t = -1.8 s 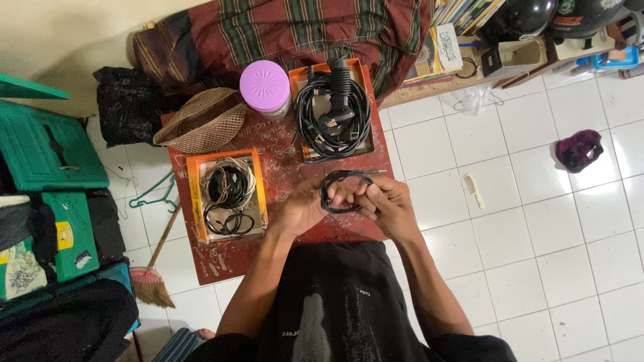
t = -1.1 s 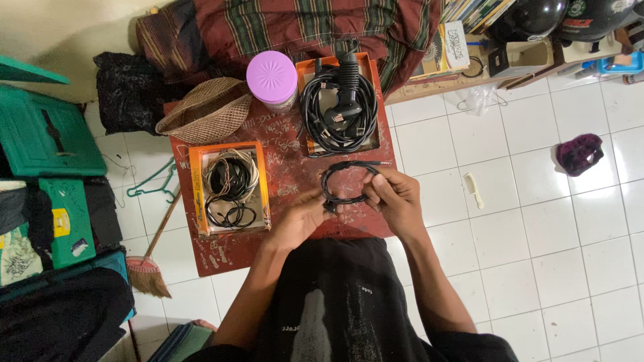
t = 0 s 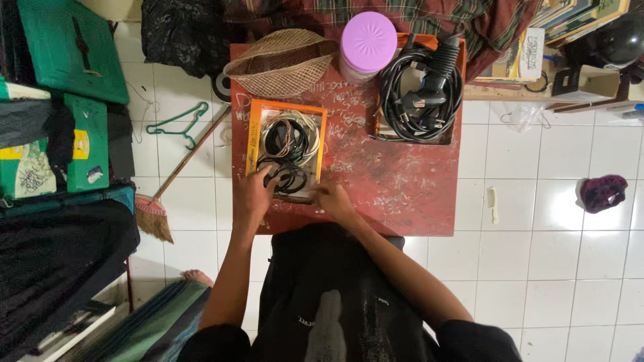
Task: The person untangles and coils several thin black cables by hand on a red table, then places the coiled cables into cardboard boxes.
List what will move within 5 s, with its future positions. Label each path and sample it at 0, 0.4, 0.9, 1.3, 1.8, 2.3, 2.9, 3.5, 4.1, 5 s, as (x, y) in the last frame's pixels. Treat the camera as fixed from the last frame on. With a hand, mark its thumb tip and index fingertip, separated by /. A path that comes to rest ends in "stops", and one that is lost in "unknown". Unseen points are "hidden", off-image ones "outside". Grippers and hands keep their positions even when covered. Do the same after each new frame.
small coiled thin black cable: (289, 181) (326, 166) stops
yellow-orange cardboard box of thin cables: (286, 151) (293, 153) (328, 149) (339, 146) (338, 136) (338, 136) (338, 136) (334, 136) (309, 137) (308, 129)
brown woven cap: (281, 63) (281, 63) (281, 63) (281, 63) (281, 63) (247, 74) (245, 82) (245, 82) (245, 82) (244, 35)
jar with purple lid: (368, 44) (368, 44) (368, 44) (368, 44) (368, 44) (368, 44) (368, 44) (362, 47) (363, 56) (359, 49)
left hand: (278, 178)/(270, 166) (266, 182)/(257, 179) (300, 180)/(288, 164) (309, 171)/(298, 158) (244, 96)/(236, 60) (245, 127)/(233, 134) (331, 206)/(306, 154) (331, 189)/(305, 157) (312, 186)/(284, 158) (209, 53)/(210, 43)
right hand: (314, 192)/(312, 189) (319, 189)/(329, 180) (356, 181)/(361, 173) (371, 183)/(373, 177) (418, 152)/(429, 138) (418, 150)/(430, 130) (401, 104)/(429, 68) (349, 82)/(351, 18) (351, 93)/(348, 30) (345, 90)/(344, 27)

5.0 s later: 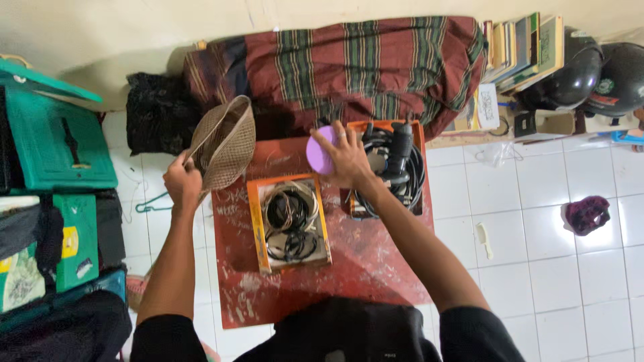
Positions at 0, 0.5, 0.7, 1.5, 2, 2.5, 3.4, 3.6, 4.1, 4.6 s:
yellow-orange cardboard box of thin cables: (290, 221) (290, 221) (290, 221) (269, 191) (270, 185) (273, 199) (274, 199) (278, 200) (277, 210) (277, 210)
brown woven cap: (222, 144) (279, 48) (279, 48) hidden hidden hidden hidden hidden hidden hidden
jar with purple lid: (328, 151) (326, 146) (328, 147) (327, 181) (338, 194) stops
orange cardboard box of thick black cables: (385, 169) (385, 169) (385, 169) (385, 169) (385, 169) (389, 173) (393, 186) (397, 189) (401, 200) (401, 200)
left hand: (191, 160)/(191, 150) (278, 166)/(258, 148) (289, 220)/(248, 202) (279, 241)/(247, 214) (278, 231)/(252, 203) (284, 236)/(267, 217) (277, 244)/(276, 225) (279, 243)/(278, 226) (303, 293)/(286, 270) (319, 305)/(288, 269)
right hand: (321, 180)/(313, 130) (320, 178)/(311, 127) (319, 179)/(312, 128) (329, 206)/(306, 160) (363, 222)/(364, 209) (368, 233)/(365, 222) (361, 242)/(353, 229) (363, 243)/(363, 221) (368, 279)/(370, 255) (364, 299)/(373, 271)

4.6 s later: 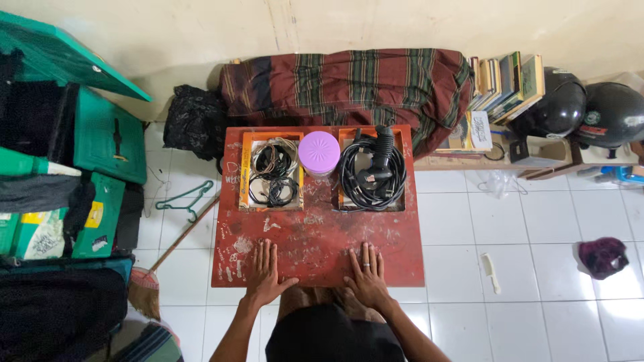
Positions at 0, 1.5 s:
left hand: (299, 277)/(273, 239) (310, 242)/(307, 232)
right hand: (342, 274)/(350, 243) (362, 259)/(366, 247)

